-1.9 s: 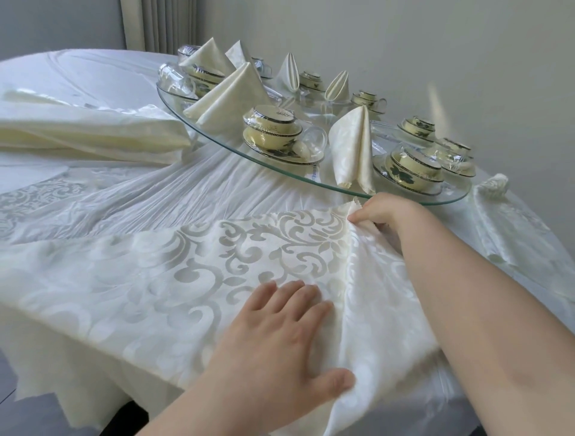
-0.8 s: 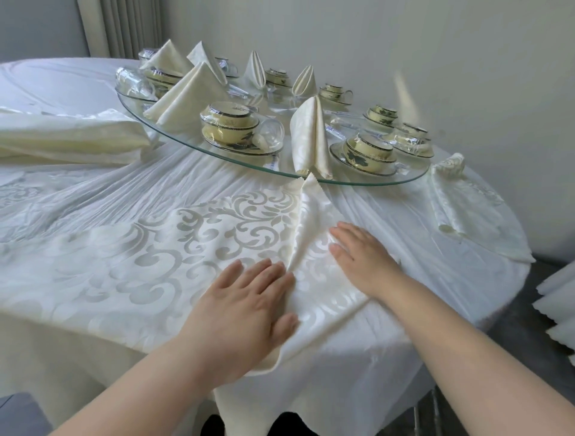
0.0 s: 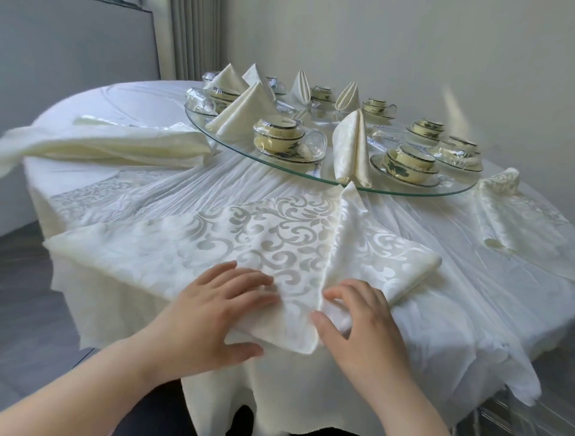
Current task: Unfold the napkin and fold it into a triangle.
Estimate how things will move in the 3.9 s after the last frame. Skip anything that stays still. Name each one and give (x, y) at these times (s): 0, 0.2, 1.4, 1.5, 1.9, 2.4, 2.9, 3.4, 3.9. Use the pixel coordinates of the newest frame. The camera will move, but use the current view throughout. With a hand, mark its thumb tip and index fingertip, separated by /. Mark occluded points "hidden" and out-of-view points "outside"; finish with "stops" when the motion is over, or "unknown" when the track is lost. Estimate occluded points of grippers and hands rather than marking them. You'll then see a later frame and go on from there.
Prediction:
cream damask napkin: (270, 256) (266, 259) (274, 256) (296, 256) (333, 257) (337, 259) (336, 255) (336, 258) (332, 261)
left hand: (265, 350)/(279, 299) (168, 265)/(173, 265) (101, 158)/(113, 158) (171, 139)/(178, 135) (316, 197)/(309, 199) (319, 193)/(312, 192) (331, 193)/(329, 188) (341, 204)/(346, 200) (326, 199)/(330, 195)
right hand: (311, 309)/(316, 300) (310, 315)/(313, 297) (311, 309)/(317, 302) (310, 310)/(316, 299) (311, 311)/(321, 296) (313, 315)/(318, 302) (309, 316)/(324, 288) stops

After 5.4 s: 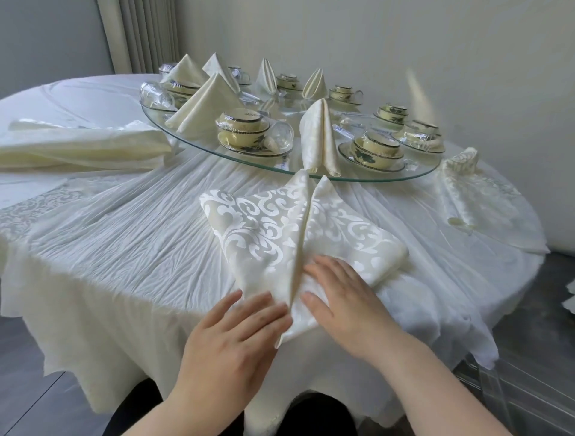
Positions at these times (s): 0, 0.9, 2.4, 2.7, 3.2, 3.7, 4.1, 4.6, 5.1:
cream damask napkin: (298, 243) (288, 272) (294, 266) (302, 246) (323, 250) (286, 272) (287, 255) (291, 258) (290, 263)
left hand: (278, 322)/(292, 311) (285, 316)/(294, 314) (266, 313)/(288, 298) (289, 287)/(312, 275) outside (281, 195)/(282, 202) (276, 185)/(282, 186) (213, 231)/(222, 213) (192, 235)/(181, 230)
right hand: (312, 297)/(296, 254) (279, 229)/(276, 207) (321, 329)/(306, 301) (339, 290)/(312, 279) outside/(384, 5) (308, 204)/(311, 205) (300, 197)/(304, 196) (360, 245)/(355, 230) (370, 247)/(374, 243)

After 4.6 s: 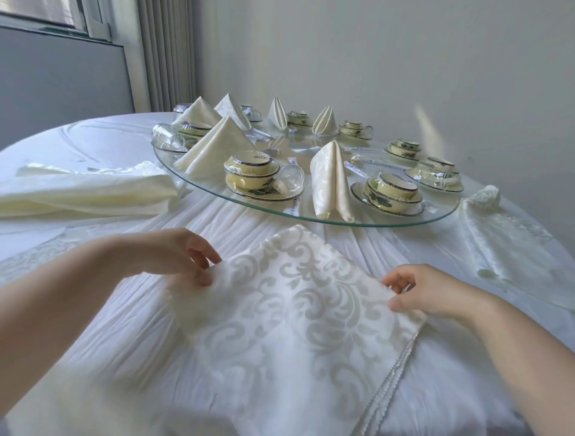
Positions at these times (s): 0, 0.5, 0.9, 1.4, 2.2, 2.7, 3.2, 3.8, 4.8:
cream damask napkin: (301, 324) (300, 331) (296, 349) (298, 368) (308, 370) (321, 365) (305, 369) (293, 372) (278, 208)
left hand: (213, 292)/(225, 269) (190, 295)/(177, 294) (169, 311)/(179, 297) (218, 282)/(234, 277) (316, 352)/(294, 343) (312, 371)/(291, 339) (310, 368)/(286, 351) (200, 308)/(209, 279) (164, 175)/(155, 177)
right hand: (381, 306)/(374, 288) (392, 308)/(398, 308) (422, 332)/(411, 333) (396, 323)/(397, 337) (321, 333)/(304, 292) (390, 304)/(375, 265) (317, 339)/(285, 290) (307, 328)/(303, 270) (382, 244)/(380, 245)

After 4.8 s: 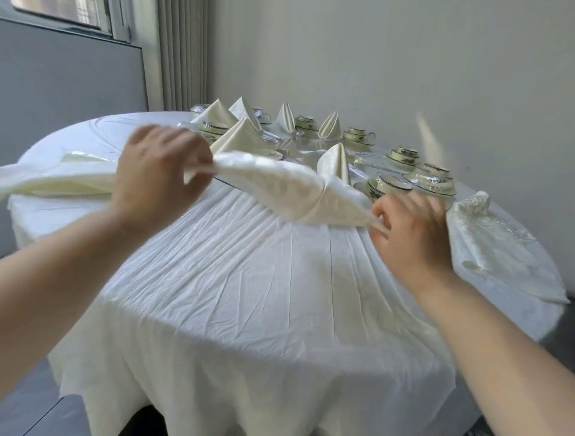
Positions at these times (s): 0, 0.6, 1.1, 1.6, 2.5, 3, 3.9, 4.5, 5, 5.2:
cream damask napkin: (296, 191) (285, 283) (286, 280) (276, 284) (327, 294) (321, 281) (350, 296) (345, 289) (334, 307) (330, 299)
left hand: (212, 161)/(204, 162) (239, 292)/(238, 289) (274, 291)/(268, 306) (200, 278)/(183, 274) (325, 239)/(317, 247) (403, 322)/(387, 323) (346, 296)/(330, 287) (351, 318)/(350, 272) (349, 269)/(351, 250) (324, 253)/(325, 235)
right hand: (377, 224)/(375, 225) (330, 285)/(317, 265) (293, 291)/(273, 259) (286, 298)/(280, 285) (385, 291)/(373, 268) (396, 298)/(403, 267) (409, 313)/(399, 307) (364, 290)/(345, 256) (366, 299)/(347, 260) (373, 299)/(349, 256)

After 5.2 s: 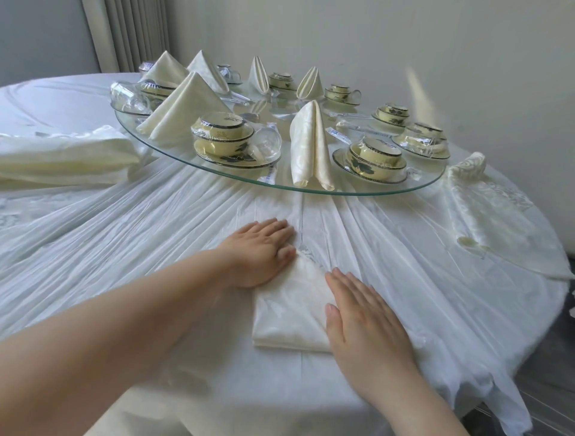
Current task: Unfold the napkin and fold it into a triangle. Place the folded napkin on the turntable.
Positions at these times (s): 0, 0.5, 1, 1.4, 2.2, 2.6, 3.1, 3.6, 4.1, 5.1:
cream damask napkin: (301, 301) (297, 302) (289, 295) (294, 260) (312, 247) (329, 230) (333, 223) (330, 221) (329, 220) (333, 223)
left hand: (295, 241)/(297, 217) (263, 224)/(277, 218) (253, 216)/(255, 223) (246, 206)/(257, 216) (286, 252)/(260, 245) (257, 200)/(266, 186) (258, 195)/(263, 168) (256, 187)/(259, 153) (218, 185)/(232, 149) (283, 196)/(291, 171)
right hand: (350, 313)/(322, 246) (295, 339)/(303, 290) (283, 352)/(281, 304) (315, 253)/(314, 270) (312, 232)/(324, 227) (335, 218)/(351, 221) (343, 226)/(356, 221) stops

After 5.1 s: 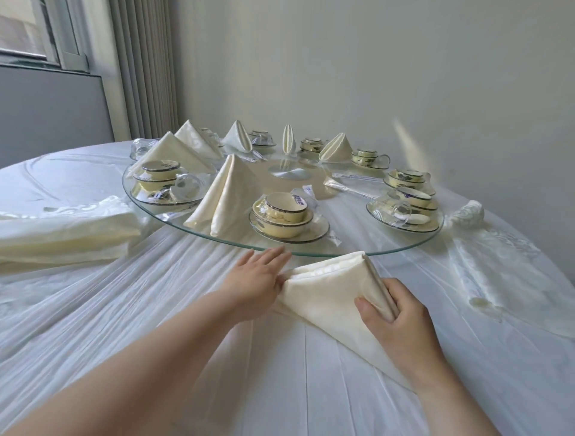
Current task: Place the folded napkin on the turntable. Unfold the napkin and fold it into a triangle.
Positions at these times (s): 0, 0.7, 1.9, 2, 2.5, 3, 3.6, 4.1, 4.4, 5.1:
cream damask napkin: (337, 301) (330, 299) (314, 193) (306, 192) (297, 209) (295, 205) (302, 207) stops
cream damask napkin: (503, 270) (503, 270) (503, 270) (503, 270) (503, 270) (503, 270) (503, 270) (508, 265) (520, 256) (483, 361)
left hand: (284, 264)/(291, 237) (245, 256)/(230, 230) (245, 259)/(242, 228) (244, 259)/(242, 227) (245, 259)/(242, 227) (249, 262)/(243, 228) (259, 262)/(244, 228) (262, 260)/(245, 227) (260, 255)/(241, 227) (473, 288)/(434, 242)
right hand: (352, 299)/(361, 295) (352, 300)/(361, 293) (329, 167)/(338, 176) (320, 167)/(325, 176) (296, 199)/(322, 195) (290, 214)/(316, 209) (401, 265)/(415, 246) (500, 305)/(497, 312) (515, 276)/(522, 290) (413, 187)/(417, 221)

